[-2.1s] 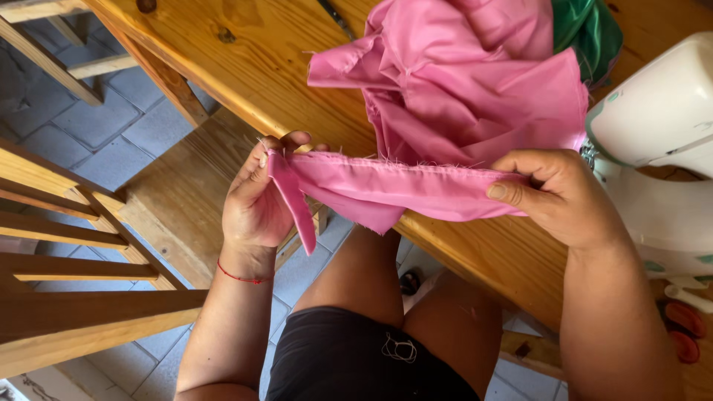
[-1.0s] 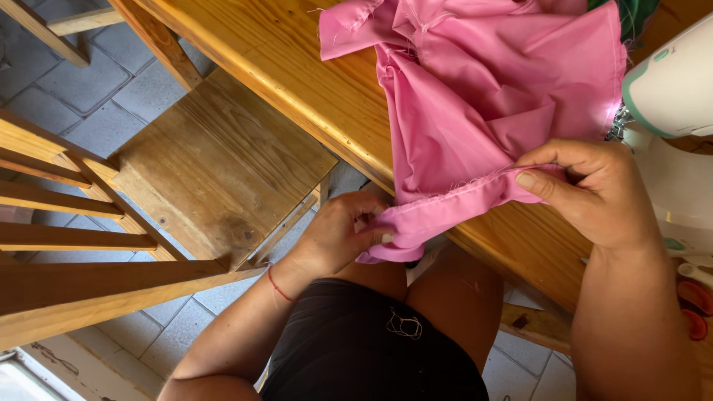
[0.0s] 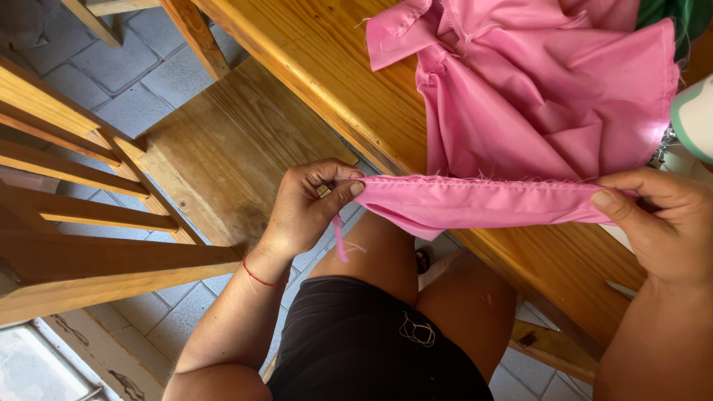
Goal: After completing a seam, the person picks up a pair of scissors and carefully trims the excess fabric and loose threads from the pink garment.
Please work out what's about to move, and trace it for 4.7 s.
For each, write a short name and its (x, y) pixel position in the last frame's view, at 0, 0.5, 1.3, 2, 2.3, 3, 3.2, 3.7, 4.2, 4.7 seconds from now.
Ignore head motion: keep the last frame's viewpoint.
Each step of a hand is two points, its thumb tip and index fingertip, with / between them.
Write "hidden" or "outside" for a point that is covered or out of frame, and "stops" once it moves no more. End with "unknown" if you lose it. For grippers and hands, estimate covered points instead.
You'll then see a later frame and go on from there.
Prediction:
pink satin garment: (524, 117) (525, 115) (534, 113) (509, 89) (507, 97) (511, 99) (538, 87) (521, 93) (512, 93) (511, 96)
left hand: (363, 184)/(366, 184) (344, 195)/(376, 185) (321, 153)/(323, 151) outside/(226, 4) outside/(225, 9) outside (487, 165)/(566, 150) (471, 208)/(521, 193) (478, 174)/(473, 179) (449, 163)/(447, 161)
right hand: (593, 192)/(597, 183) (611, 190)/(616, 182) (550, 231)/(554, 233) (600, 204)/(598, 213) (601, 204)/(602, 214) (580, 199)/(588, 205) (542, 188)/(547, 196) (521, 189)/(538, 188) (534, 194)/(535, 183) (542, 183)/(547, 180)

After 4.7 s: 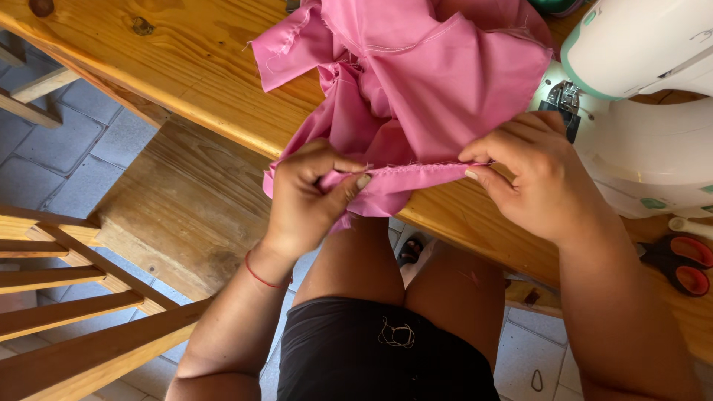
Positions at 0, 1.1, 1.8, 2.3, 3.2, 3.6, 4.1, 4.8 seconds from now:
pink satin garment: (407, 89) (401, 90) (397, 91) (388, 85) (384, 70) (372, 78) (374, 79) (376, 92)
left hand: (368, 173)/(365, 171) (341, 163)/(334, 165) (288, 130)/(283, 138) (245, 93)/(239, 98) (271, 62)/(276, 13) (457, 153)/(449, 159) (432, 138)/(421, 156) (408, 198)/(406, 213)
right hand: (468, 164)/(469, 162) (475, 160)/(486, 160) (481, 156)/(486, 156) (479, 156)/(498, 164) (487, 148)/(492, 149) (485, 156)/(493, 154) (487, 152)/(492, 152) (551, 155)/(528, 173)

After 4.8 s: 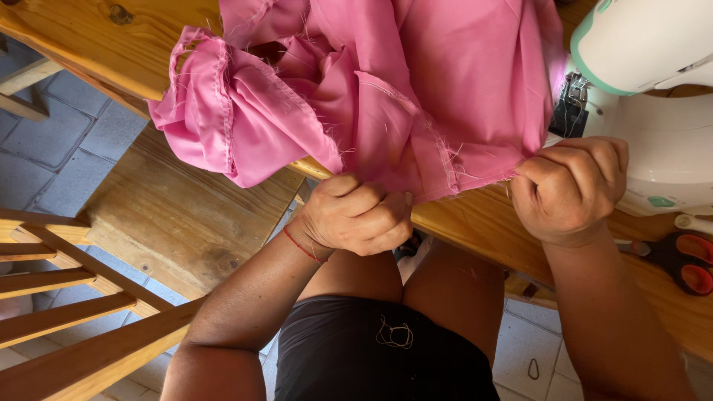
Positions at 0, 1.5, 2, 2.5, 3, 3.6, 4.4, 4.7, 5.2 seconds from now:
pink satin garment: (368, 89) (350, 80) (341, 92) (349, 98) (345, 104) (315, 111) stops
scissors with black and red handles: (662, 254) (662, 254) (662, 254) (662, 254) (662, 254) (610, 243) (513, 223) (518, 241) (523, 239)
left hand: (402, 202)/(401, 217) (318, 159)/(323, 119) (435, 194)/(440, 180) (454, 213)/(438, 175) (407, 199)/(416, 201) (346, 198)/(350, 205) (360, 211)/(359, 209) (372, 218)/(370, 215) (383, 221)/(383, 220)
right hand: (553, 154)/(528, 174) (494, 149)/(500, 163) (464, 176)/(457, 170) (519, 197)/(511, 198) (544, 241)/(544, 209) (597, 212)/(578, 188) (392, 203)/(398, 200) (399, 205)/(406, 204) (403, 203)/(408, 198)

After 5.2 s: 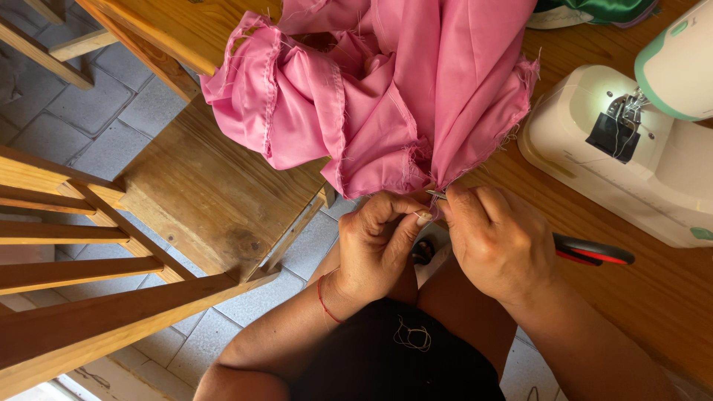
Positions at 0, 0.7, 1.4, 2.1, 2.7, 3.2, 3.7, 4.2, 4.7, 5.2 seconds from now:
pink satin garment: (373, 95) (377, 98) (378, 96) (395, 88) (478, 84) (457, 82) (449, 91) (446, 92) (438, 88) (447, 79)
scissors with black and red handles: (568, 245) (603, 253) (618, 237) (634, 232) (660, 287) (668, 297) (668, 305) (650, 355) (577, 387) (677, 385)
left hand: (426, 213)/(425, 212) (420, 211)/(422, 216) (444, 208)/(443, 209) (356, 111)/(282, 50) (450, 7)/outside (485, 200)/(508, 172) (503, 173)/(481, 183) (503, 188)/(503, 198) (507, 207)/(514, 212) (519, 178)/(518, 181)
right hand: (445, 199)/(451, 195) (470, 200)/(473, 205) (498, 208)/(492, 154) (511, 186)/(520, 188) (530, 235)/(535, 223) (540, 235)/(543, 233) (548, 235)/(549, 236) outside/(701, 294) outside/(514, 386) (669, 397)/(626, 380)

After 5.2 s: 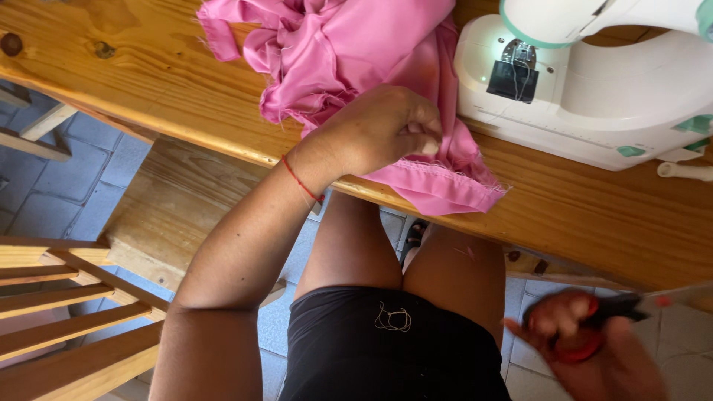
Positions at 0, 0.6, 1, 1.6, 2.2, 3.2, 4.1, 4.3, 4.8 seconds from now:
pink satin garment: (362, 67) (360, 69) (359, 70) (357, 69) (357, 68) (398, 101) (377, 84) stops
scissors with black and red handles: (618, 309) (609, 206) (552, 189) (525, 186) (527, 191) (557, 191) (497, 178) (496, 181) (491, 185)
right hand: (619, 321)/(582, 314) (587, 263)/(615, 230) (557, 244)/(602, 208) (531, 235)/(570, 209) (533, 240)/(577, 216) (549, 242)/(589, 214) (507, 231)/(552, 194) (504, 233)/(553, 199) (497, 226)/(548, 201)

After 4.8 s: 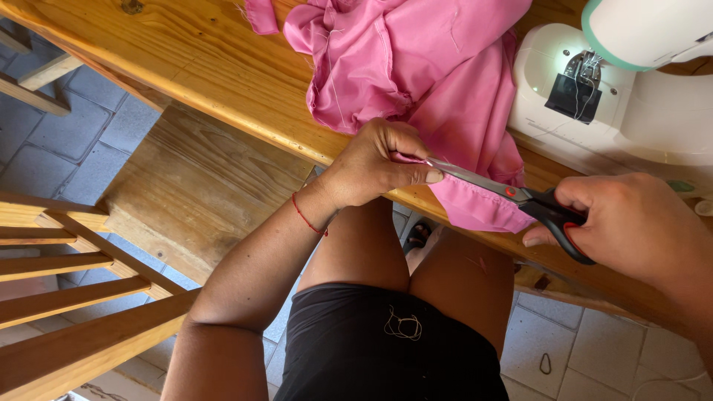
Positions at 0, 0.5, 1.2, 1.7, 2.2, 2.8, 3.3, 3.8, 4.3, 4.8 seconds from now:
pink satin garment: (423, 84) (422, 82) (408, 85) (408, 77) (407, 78) (408, 72) (410, 75) (416, 64) (418, 66) (422, 79)
scissors with black and red handles: (527, 199) (514, 194) (587, 187) (534, 184) (521, 188) (518, 191) (578, 204) (545, 215) (528, 213) (582, 195)
left hand: (440, 178)/(439, 172) (441, 182)/(442, 175) (354, 139)/(352, 134) (471, 218)/(456, 190) (482, 194)/(484, 196) (484, 189)/(490, 186) (486, 157)/(489, 162) (522, 163)/(525, 167) (530, 168)/(529, 170) (458, 171)/(453, 161)
right hand: (528, 243)/(585, 224) (520, 235)/(568, 213) (559, 237)/(565, 207) (501, 220)/(509, 184) (499, 229)/(502, 200) (498, 239)/(498, 211) (564, 263)/(587, 212) (540, 272)/(600, 253) (525, 260)/(575, 250) (557, 249)/(565, 220)

